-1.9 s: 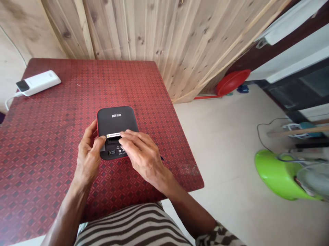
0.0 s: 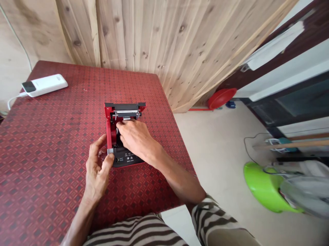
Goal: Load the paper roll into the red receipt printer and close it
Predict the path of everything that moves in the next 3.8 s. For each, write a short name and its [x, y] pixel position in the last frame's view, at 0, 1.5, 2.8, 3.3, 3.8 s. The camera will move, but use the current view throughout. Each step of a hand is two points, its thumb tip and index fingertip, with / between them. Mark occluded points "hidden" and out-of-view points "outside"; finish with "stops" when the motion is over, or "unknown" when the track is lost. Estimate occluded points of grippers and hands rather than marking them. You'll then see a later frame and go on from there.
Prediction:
black paper roll with white core: [119, 135] [145, 125] stops
black paper roll with loose tail: [151, 147] [151, 147] [120, 136] [121, 136] [125, 136]
left hand: [111, 150]/[106, 136] [109, 150]/[105, 134] [112, 151]/[106, 136] [112, 151]/[106, 135] [98, 116]/[100, 111]
right hand: [123, 131]/[118, 131] [147, 132]/[148, 123] [125, 133]/[122, 137] [125, 131]/[120, 135] [131, 145]/[127, 149]

